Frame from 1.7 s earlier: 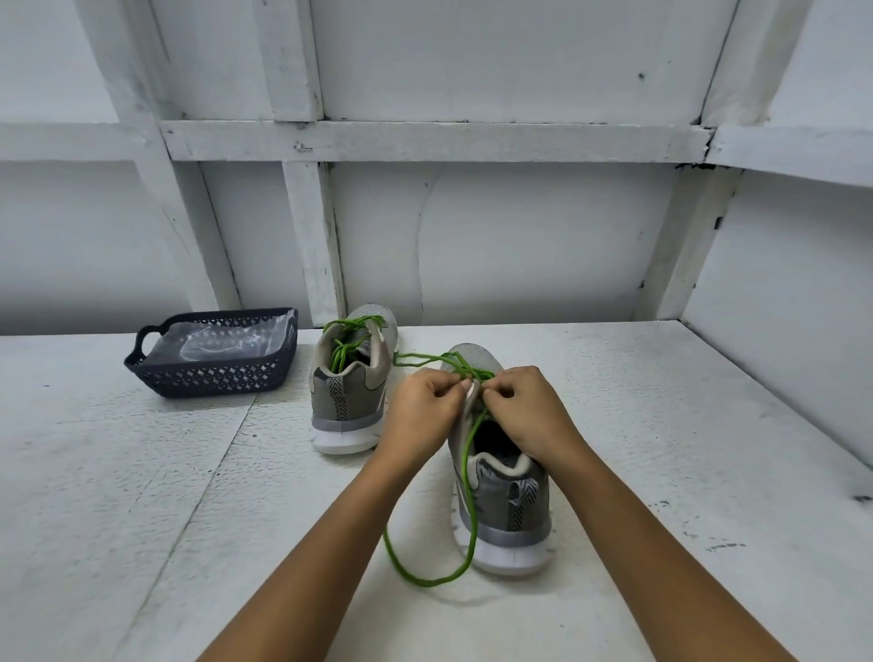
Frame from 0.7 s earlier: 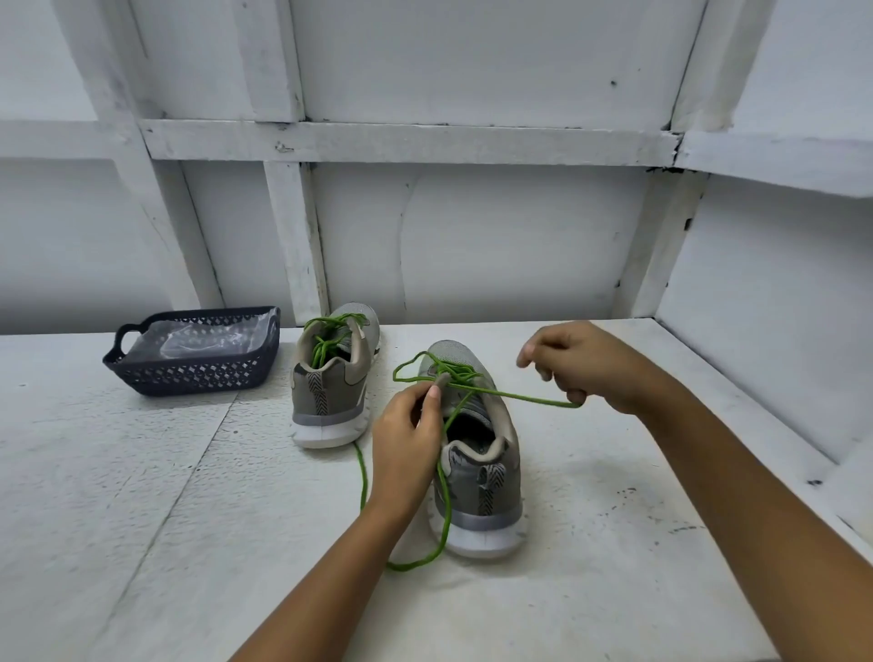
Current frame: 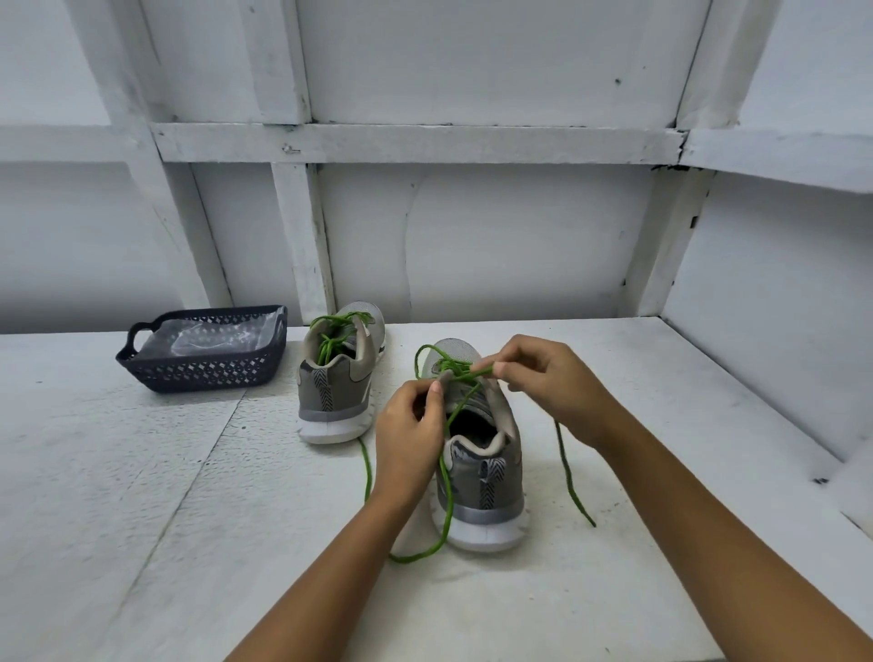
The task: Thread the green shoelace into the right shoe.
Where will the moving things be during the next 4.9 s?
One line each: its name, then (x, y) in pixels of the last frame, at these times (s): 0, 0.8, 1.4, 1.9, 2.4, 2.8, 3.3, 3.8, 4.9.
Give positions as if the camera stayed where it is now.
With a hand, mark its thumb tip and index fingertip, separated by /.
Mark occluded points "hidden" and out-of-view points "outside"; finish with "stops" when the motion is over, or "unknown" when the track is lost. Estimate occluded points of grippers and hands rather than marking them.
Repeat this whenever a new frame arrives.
green shoelace: (457, 375) (479, 384) (475, 374) (475, 371) (482, 371) (484, 370) (483, 373) (477, 372) (489, 368)
left hand: (434, 382)/(445, 387) (446, 368)/(436, 369) (476, 324)/(494, 343) (473, 299)/(482, 335) (510, 387)/(491, 400) (493, 391)/(488, 388) (484, 387)/(483, 391) (468, 378)/(469, 385) (488, 380)/(484, 384)
right hand: (491, 368)/(494, 378) (542, 296)/(546, 311) (517, 300)/(488, 314) (497, 360)/(487, 362) (507, 371)/(513, 365) (504, 374)/(509, 378) (503, 382)/(504, 394) (495, 380)/(492, 402) (500, 380)/(491, 391)

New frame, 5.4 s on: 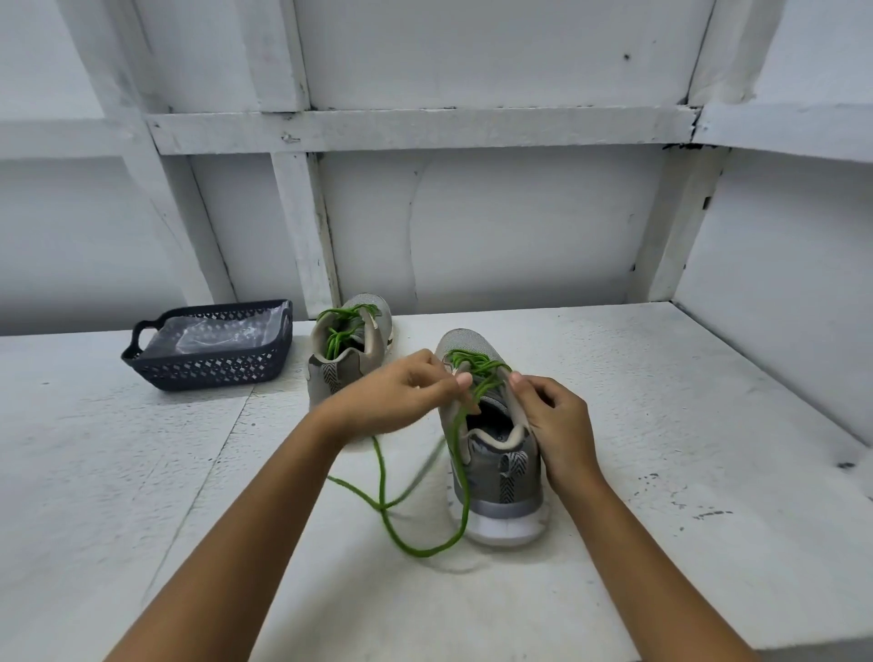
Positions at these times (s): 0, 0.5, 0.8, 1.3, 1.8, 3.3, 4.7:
green shoelace: (475, 374) (476, 374) (455, 363) (473, 362) (470, 363) (465, 357) (478, 379)
left hand: (475, 381)/(482, 406) (461, 355)/(459, 360) (447, 270)/(449, 258) (443, 312)/(462, 326) (424, 348)/(437, 341) (450, 365)/(452, 353) (453, 382)/(436, 367)
right hand: (510, 371)/(503, 381) (524, 343)/(515, 351) (437, 321)/(439, 351) (473, 251)/(463, 274) (455, 277)/(449, 293) (457, 364)/(464, 391) (544, 302)/(546, 318)

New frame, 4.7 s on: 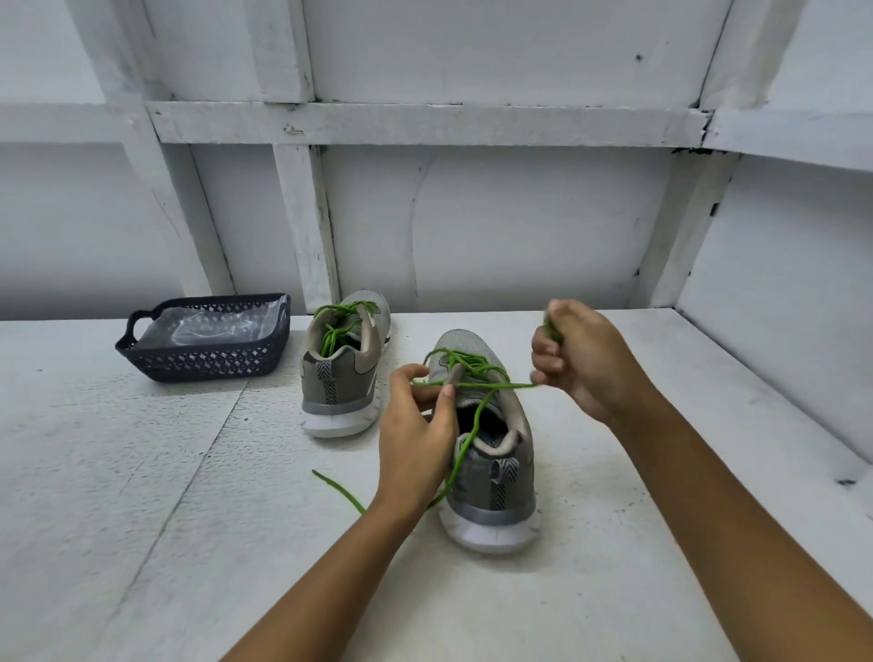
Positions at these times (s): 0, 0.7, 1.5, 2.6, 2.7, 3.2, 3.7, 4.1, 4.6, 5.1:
left hand: (450, 385)/(432, 369) (449, 384)/(436, 374) (446, 375)/(454, 378) (454, 364)/(459, 370) (454, 359)/(458, 369) (451, 363)/(458, 367) (454, 349)/(457, 360) (448, 350)/(456, 362) (449, 358)/(457, 363) (453, 359)/(460, 359)
right hand: (545, 306)/(546, 323) (498, 359)/(513, 372) (514, 380)/(511, 390) (496, 370)/(493, 378) (499, 360)/(496, 369) (492, 366)/(487, 375) (490, 357)/(490, 372) (492, 358)/(487, 368) (484, 360)/(483, 375) (485, 366)/(481, 369)

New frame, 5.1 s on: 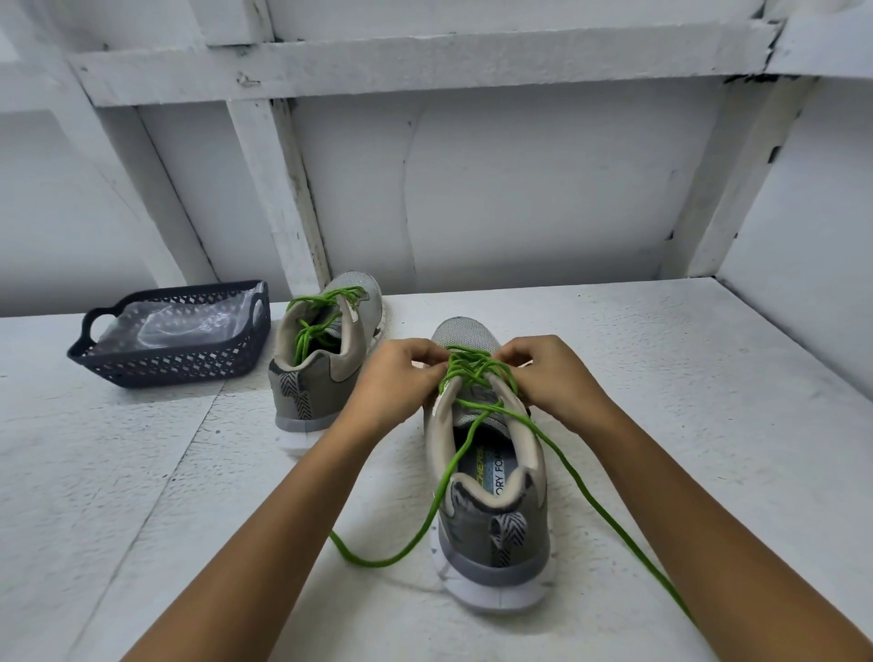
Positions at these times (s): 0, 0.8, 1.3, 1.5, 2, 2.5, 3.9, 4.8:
left hand: (449, 358)/(457, 358) (442, 351)/(445, 349) (445, 340)/(441, 345) (434, 338)/(441, 335) (438, 336)/(442, 342) (457, 344)/(454, 350) (434, 348)/(435, 351) (431, 351)/(437, 370)
right hand: (488, 364)/(484, 366) (490, 356)/(486, 355) (491, 335)/(488, 342) (496, 342)/(484, 343) (488, 335)/(484, 341) (476, 343)/(474, 348) (491, 353)/(493, 354) (513, 362)/(513, 381)

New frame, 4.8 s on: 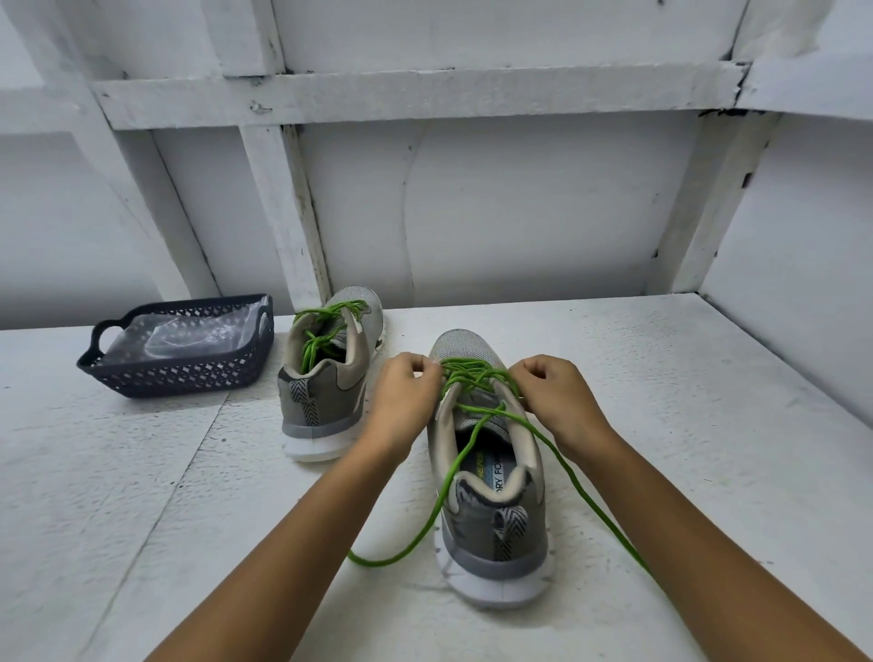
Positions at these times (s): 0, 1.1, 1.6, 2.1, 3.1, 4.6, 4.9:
left hand: (433, 360)/(439, 378) (462, 364)/(463, 375) (452, 350)/(448, 375) (432, 357)/(433, 367) (431, 364)/(438, 378) (433, 362)/(436, 364) (411, 385)/(418, 389)
right hand: (510, 371)/(511, 388) (490, 373)/(490, 385) (496, 358)/(500, 386) (523, 367)/(519, 375) (513, 374)/(518, 389) (518, 365)/(511, 376) (538, 383)/(528, 392)

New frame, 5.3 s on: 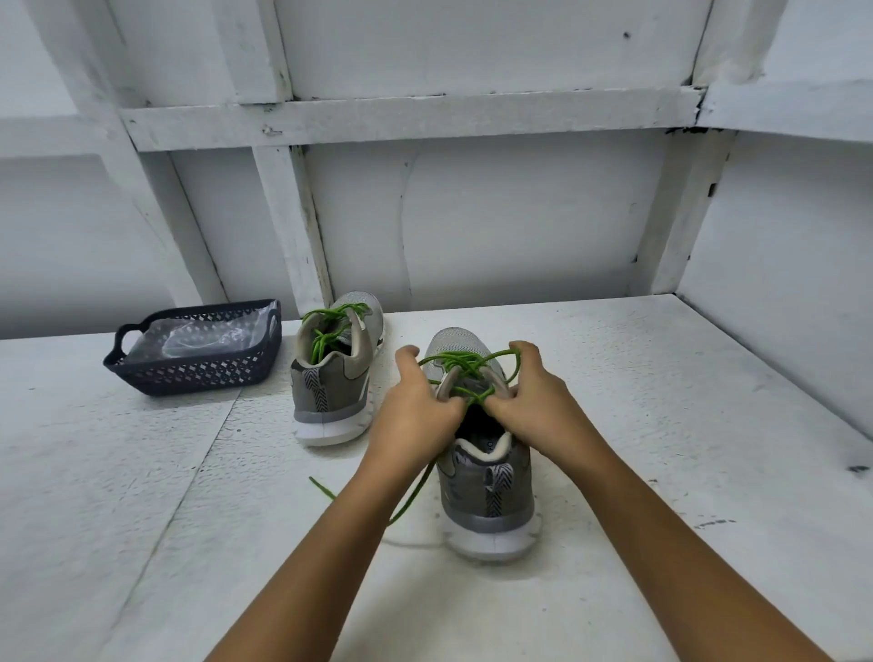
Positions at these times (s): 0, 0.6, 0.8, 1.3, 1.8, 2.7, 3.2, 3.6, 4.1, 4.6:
left hand: (451, 390)/(417, 342) (432, 381)/(412, 364) (450, 379)/(438, 383) (468, 399)/(468, 403) (452, 416)/(446, 373) (439, 375)/(420, 359) (436, 371)/(438, 382) (458, 377)/(442, 360) (467, 389)/(451, 385) (444, 376)/(441, 380)
right hand: (485, 389)/(504, 340) (502, 377)/(523, 367) (487, 372)/(501, 369) (505, 394)/(527, 414) (486, 396)/(497, 368) (479, 401)/(473, 399) (497, 397)/(490, 382) (480, 388)/(479, 385) (480, 391)/(488, 379) (482, 387)/(489, 368)

